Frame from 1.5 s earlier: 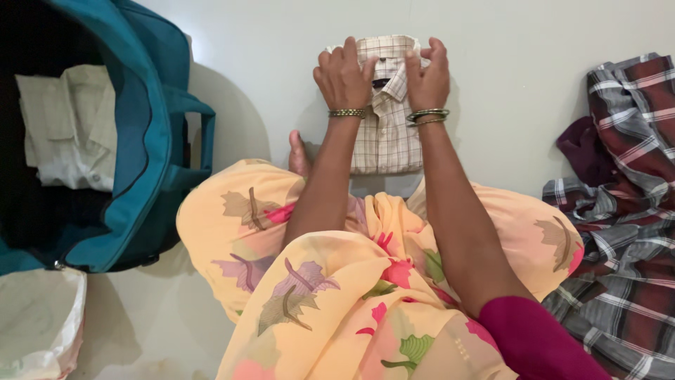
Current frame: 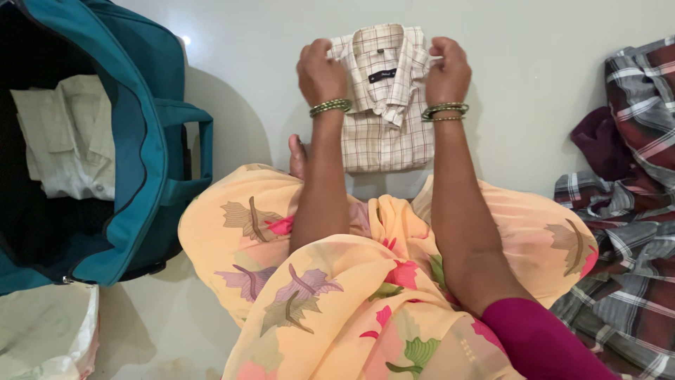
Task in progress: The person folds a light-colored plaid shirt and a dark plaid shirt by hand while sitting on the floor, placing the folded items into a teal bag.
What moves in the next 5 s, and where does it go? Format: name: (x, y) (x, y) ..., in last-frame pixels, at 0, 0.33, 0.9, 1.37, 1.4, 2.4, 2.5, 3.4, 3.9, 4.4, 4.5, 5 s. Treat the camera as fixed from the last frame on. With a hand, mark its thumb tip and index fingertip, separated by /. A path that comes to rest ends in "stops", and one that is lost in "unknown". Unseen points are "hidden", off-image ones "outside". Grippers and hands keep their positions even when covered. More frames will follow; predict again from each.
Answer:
cream plaid shirt: (381, 100) (381, 102) (386, 99) (381, 96) (381, 95) (368, 96) (366, 101) (375, 103) (378, 105) (370, 105) (368, 107) (383, 102)
left hand: (326, 63)/(329, 48) (335, 70)/(330, 64) (383, 49)/(382, 36) (382, 68)/(374, 37) (382, 68)/(373, 37) (361, 152)/(360, 148) (358, 152)/(358, 153) (387, 165)/(382, 150) (404, 174)/(402, 159) (394, 161)/(387, 141) (386, 158)/(376, 133) (383, 147)/(376, 132)
right hand: (438, 66)/(434, 43) (429, 66)/(432, 44) (447, 67)/(451, 42) (436, 60)/(449, 37) (439, 58)/(452, 36) (406, 141)/(408, 120) (407, 148)/(406, 127) (432, 85)/(434, 66) (421, 71)/(429, 49) (402, 49)/(403, 29) (371, 60)/(368, 44) (343, 36)/(336, 33)

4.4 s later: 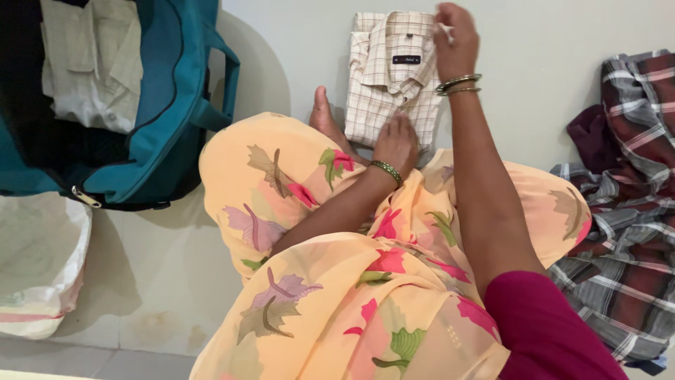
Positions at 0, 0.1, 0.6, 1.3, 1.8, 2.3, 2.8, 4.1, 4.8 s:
cream plaid shirt: (395, 80) (394, 81) (406, 82) (408, 87) (395, 81) (411, 85) (409, 87) (397, 84) (402, 73)
left hand: (410, 140)/(405, 121) (403, 137)/(396, 111) (397, 130)/(392, 115) (379, 97)/(376, 91) (361, 101)/(346, 88) (396, 90)/(406, 70) (399, 85)/(408, 68) (367, 73)/(353, 56) (401, 106)/(388, 80)
right hand: (435, 30)/(440, 9) (404, 35)/(405, 18) (378, 10)/(372, 6) (444, 136)/(446, 115) (427, 113)/(450, 82) (437, 92)/(425, 71) (420, 102)/(415, 92) (457, 71)/(462, 53) (411, 111)/(428, 84)

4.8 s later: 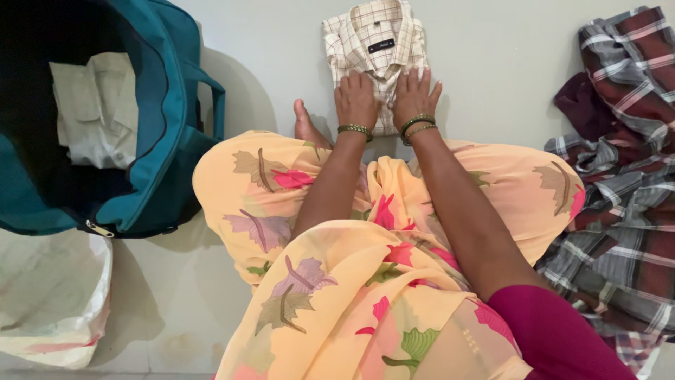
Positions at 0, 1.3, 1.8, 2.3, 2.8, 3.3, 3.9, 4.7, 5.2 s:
left hand: (381, 98)/(364, 75) (366, 80)/(366, 82) (363, 96)/(372, 78) (366, 94)/(371, 62) (376, 104)/(374, 73) (371, 95)/(370, 88) (378, 119)/(377, 117) (400, 120)/(391, 80) (375, 95)/(376, 82)
right hand: (393, 102)/(404, 74) (382, 111)/(381, 101) (387, 75)/(381, 61) (396, 49)/(394, 46) (382, 63)/(380, 26) (388, 77)/(383, 37) (387, 90)/(376, 75) (393, 67)/(401, 44) (403, 87)/(410, 63)

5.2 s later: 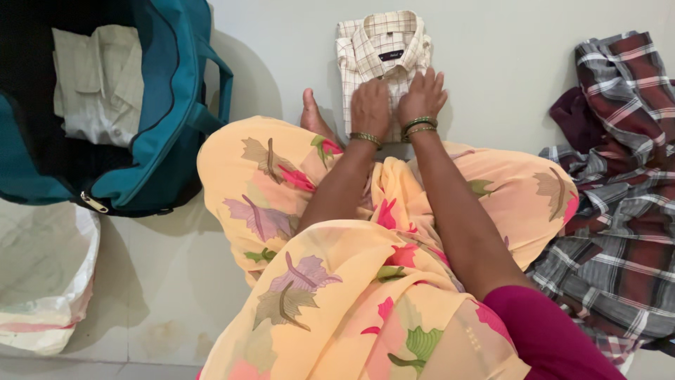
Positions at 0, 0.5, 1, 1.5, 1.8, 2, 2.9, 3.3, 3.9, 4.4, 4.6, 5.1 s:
cream plaid shirt: (386, 76) (388, 72) (389, 74) (379, 71) (383, 72) (387, 76) (372, 65) (299, 48) (94, 111) (111, 92) (90, 83) (116, 85)
left hand: (383, 102)/(385, 90) (362, 80)/(365, 62) (327, 61)/(313, 43) (333, 84)/(317, 79) (354, 76)/(327, 75) (370, 66)/(343, 71) (386, 72)/(383, 72) (293, 15)/(282, 7) (89, 57)/(90, 63) (83, 62)/(46, 54) (133, 92)/(125, 96) (110, 71)/(82, 56)
right hand: (409, 97)/(419, 75) (378, 114)/(403, 83) (362, 115)/(403, 81) (424, 79)/(442, 75) (418, 72)/(439, 74) (418, 65)/(436, 74) (382, 98)/(381, 85) (399, 108)/(402, 88) (408, 106)/(407, 95) (402, 109)/(403, 95) (400, 111)/(401, 97) (393, 117)/(393, 103)

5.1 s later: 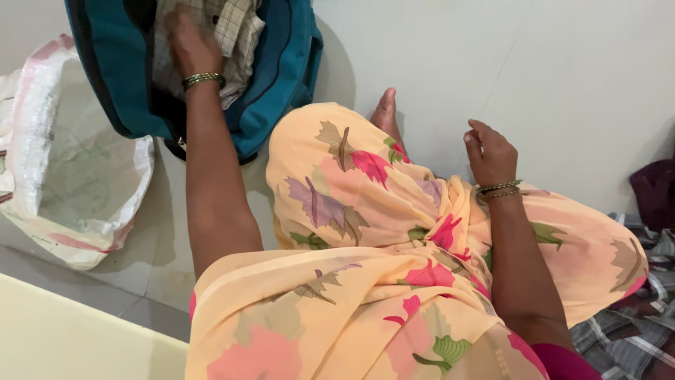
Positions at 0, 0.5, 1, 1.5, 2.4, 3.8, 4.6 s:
cream plaid shirt: (211, 44) (220, 65) stops
dark grey and maroon plaid shirt: (639, 325) (639, 325) (639, 325) outside outside outside (607, 205)
left hand: (211, 30)/(192, 11) (247, 34)/(243, 24) outside outside (468, 243)/(470, 258) (408, 67)/(453, 62) (409, 161)/(373, 115)
right hand: (469, 134)/(472, 121) (454, 141)/(455, 131) (581, 184)/(585, 173) (674, 279)/outside outside outside (618, 160)/(605, 134)

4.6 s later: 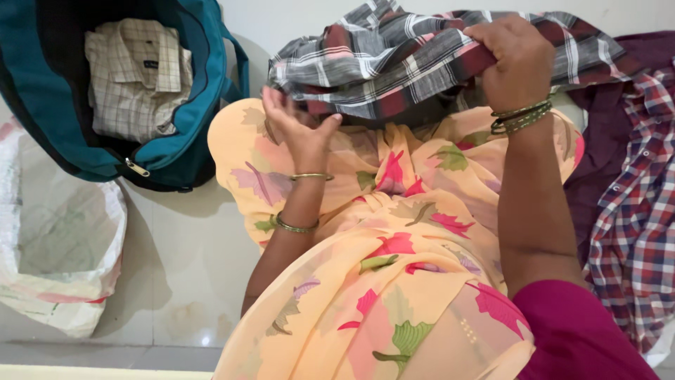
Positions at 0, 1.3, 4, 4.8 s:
dark grey and maroon plaid shirt: (427, 61) (490, 64) outside outside
left hand: (335, 118)/(286, 82) (273, 105)/(270, 89) outside (288, 49)/(284, 46)
right hand: (496, 55)/(475, 34) (590, 65)/(609, 57) (491, 16)/(494, 10) (410, 90)/(405, 85)

